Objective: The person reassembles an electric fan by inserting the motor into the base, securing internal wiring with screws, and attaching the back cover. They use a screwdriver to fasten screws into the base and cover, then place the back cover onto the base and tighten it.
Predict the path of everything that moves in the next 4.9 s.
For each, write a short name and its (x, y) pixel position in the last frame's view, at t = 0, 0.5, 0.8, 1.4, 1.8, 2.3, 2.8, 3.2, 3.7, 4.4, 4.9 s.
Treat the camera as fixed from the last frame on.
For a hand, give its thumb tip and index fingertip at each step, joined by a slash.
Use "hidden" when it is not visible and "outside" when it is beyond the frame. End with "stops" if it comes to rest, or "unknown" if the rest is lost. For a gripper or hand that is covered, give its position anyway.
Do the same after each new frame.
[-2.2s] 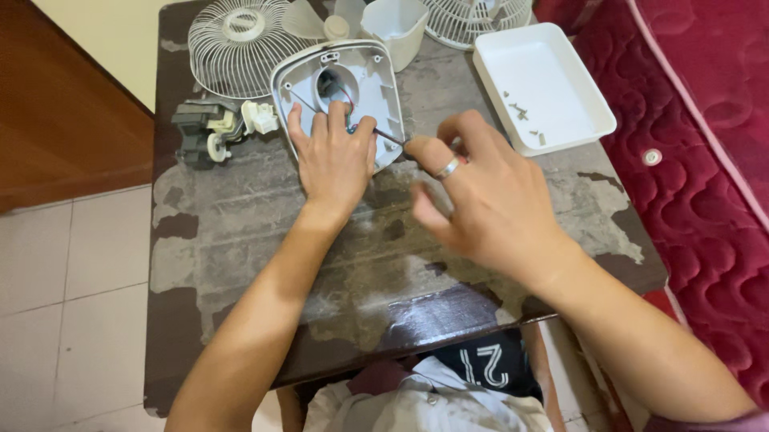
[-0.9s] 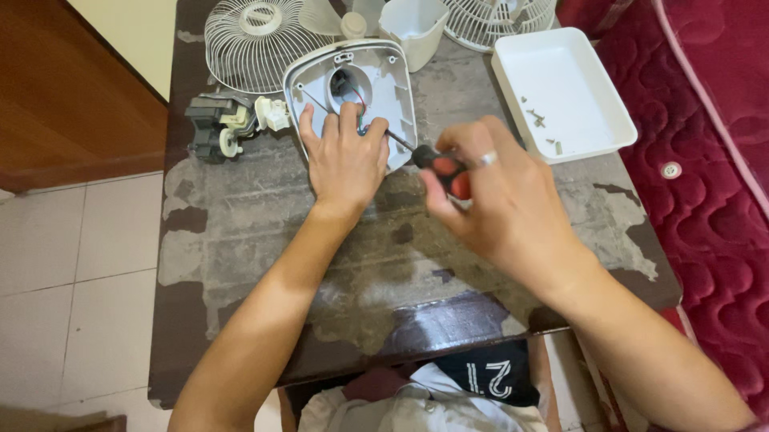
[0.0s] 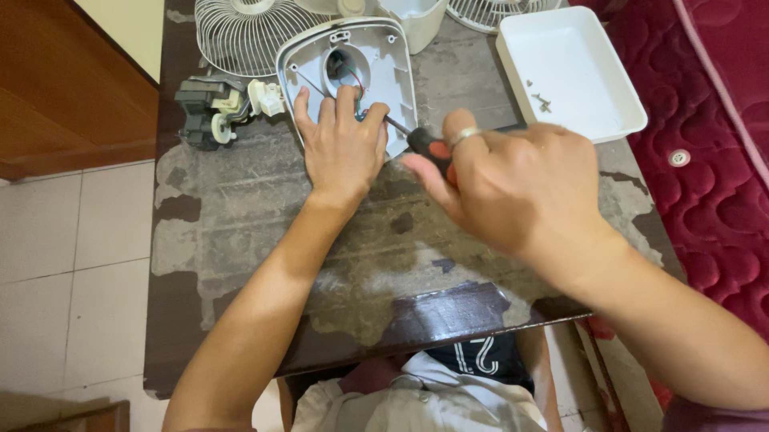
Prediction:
black and red screwdriver: (421, 140) (415, 135) (414, 139) (416, 138) (432, 134) (428, 130) (427, 125) (429, 125) (417, 132) (420, 117) (417, 126)
right hand: (417, 166)/(466, 147) (409, 166)/(450, 134) (409, 154)/(446, 136) (421, 169)/(456, 132) (432, 154)/(482, 134) (439, 150)/(469, 118) (436, 143)/(465, 99) (435, 139)/(459, 99) (418, 154)/(448, 128) (400, 134)/(460, 107) (426, 149)/(451, 115)

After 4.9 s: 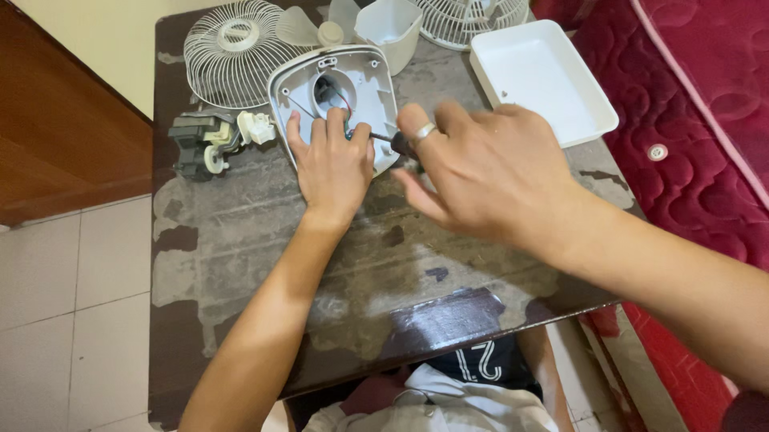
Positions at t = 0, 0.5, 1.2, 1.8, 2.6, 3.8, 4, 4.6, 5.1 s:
black and red screwdriver: (400, 143) (407, 137) (407, 143) (575, 38) (540, 74) (531, 85) (455, 131) (314, 170) (339, 183)
left hand: (366, 140)/(361, 134) (367, 142)/(360, 132) (368, 139)/(360, 133) (374, 142)/(365, 121) (522, 107)/(523, 90) (469, 139)/(467, 130) (410, 182)/(406, 174) (313, 168)/(283, 136) (318, 157)/(299, 138)
right hand: (411, 164)/(431, 131) (425, 153)/(436, 123) (411, 157)/(435, 133) (621, 52)/(628, 45) (537, 91)/(551, 90) (480, 138)/(514, 131) (418, 179)/(447, 171) (331, 168)/(332, 164) (330, 163)/(348, 164)

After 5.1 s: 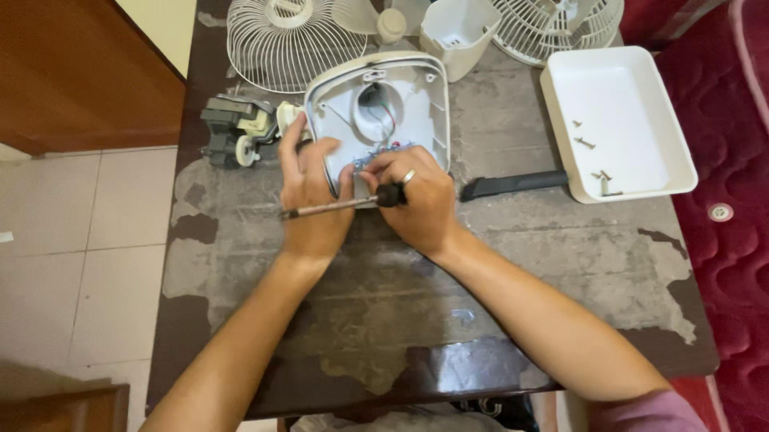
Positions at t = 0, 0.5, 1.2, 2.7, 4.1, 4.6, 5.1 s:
black and red screwdriver: (373, 199) (382, 192) (380, 191) (358, 166) (352, 161) (439, 146) (480, 224)
white plastic fan base: (379, 127) (383, 126) (379, 127) (389, 115) (403, 124) (399, 124) (405, 129)
left hand: (353, 164)/(337, 141) (364, 178)/(359, 163) (359, 177)/(357, 149) (361, 196)/(333, 133) (364, 193)/(343, 130) (366, 189)/(341, 128) (372, 189)/(348, 126)
right hand: (366, 175)/(386, 181) (377, 171)/(402, 178) (374, 174)/(396, 180) (387, 172)/(377, 152) (382, 165)/(377, 156) (419, 173)/(435, 153) (504, 250)/(517, 234)

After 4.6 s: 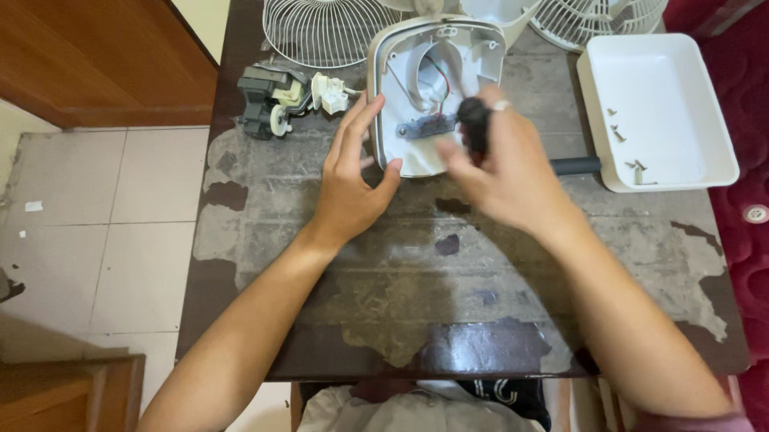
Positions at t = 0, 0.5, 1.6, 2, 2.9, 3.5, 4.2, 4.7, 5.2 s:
black and red screwdriver: (473, 120) (513, 195) (476, 182) (479, 164) (489, 178) (486, 180) (477, 176) (472, 184) (472, 175)
right hand: (451, 147)/(468, 128) (536, 221)/(552, 206) (483, 208)/(494, 188) (482, 180)/(497, 170) (501, 193)/(513, 190) (501, 196)/(517, 195) (475, 201)/(526, 182) (483, 217)/(536, 191) (484, 206)/(517, 189)

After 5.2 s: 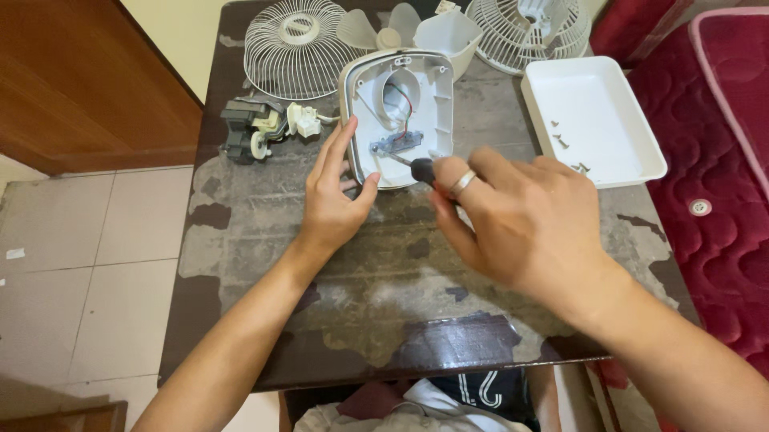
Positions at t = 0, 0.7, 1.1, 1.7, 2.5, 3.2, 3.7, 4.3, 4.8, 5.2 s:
black and red screwdriver: (422, 170) (422, 168) (421, 167) (423, 173) (422, 176) (623, 100) (452, 219) (433, 214) stops
white plastic fan base: (398, 119) (397, 118) (398, 119) (398, 120) (397, 121) (397, 116) (396, 123) (397, 121) (383, 117) (377, 110)
black base cover plate: hidden hidden hidden hidden hidden hidden outside outside outside (424, 2)
left hand: (376, 174)/(352, 114) (376, 175)/(351, 115) (376, 175)/(352, 116) (377, 176)/(353, 117) (377, 175)/(355, 118) (372, 173)/(343, 112) (364, 169)/(332, 114) (357, 145)/(329, 100) (330, 96)/(321, 64) (315, 96)/(313, 76)
right hand: (435, 196)/(459, 179) (439, 198)/(460, 173) (433, 189)/(457, 174) (427, 196)/(461, 170) (431, 197)/(458, 183) (636, 150)/(646, 135) (489, 229)/(474, 204) (485, 145)/(481, 127) outside (418, 1)/(442, 7)

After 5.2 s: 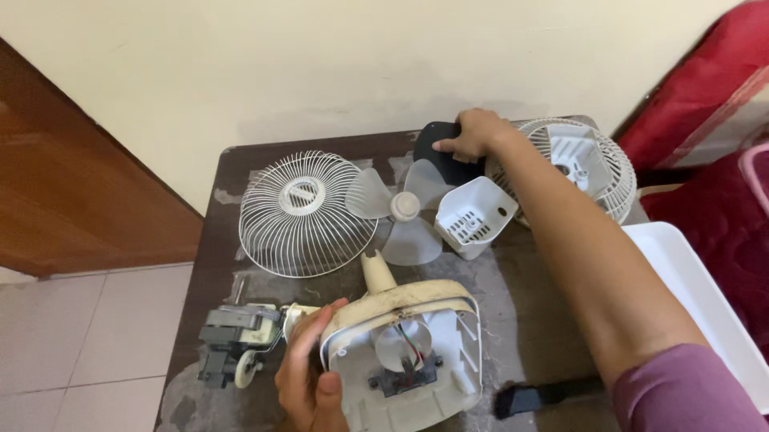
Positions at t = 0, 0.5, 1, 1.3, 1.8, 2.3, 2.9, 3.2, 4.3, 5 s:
white plastic fan base: (402, 358) (406, 360) (407, 376) (413, 406) outside outside (424, 361) (433, 412) (433, 410) (427, 405)
black base cover plate: (446, 151) (429, 97) (542, 177) (578, 390) outside (436, 397) (432, 408) (434, 400) (430, 401) (426, 394)
left hand: (324, 368)/(323, 308) (333, 367)/(329, 304) (335, 390)/(320, 327) (339, 427)/(325, 376) outside outside/(377, 406) outside/(356, 412) outside/(360, 411) outside/(348, 386) (385, 403)/(342, 358)
right hand: (439, 150)/(464, 149) (434, 61)/(450, 48) (629, 109)/(619, 94) (664, 319)/(655, 296) outside (499, 382)/(499, 362) (486, 376)/(509, 349) (483, 371)/(513, 349) (469, 339)/(485, 298) (451, 347)/(485, 300)

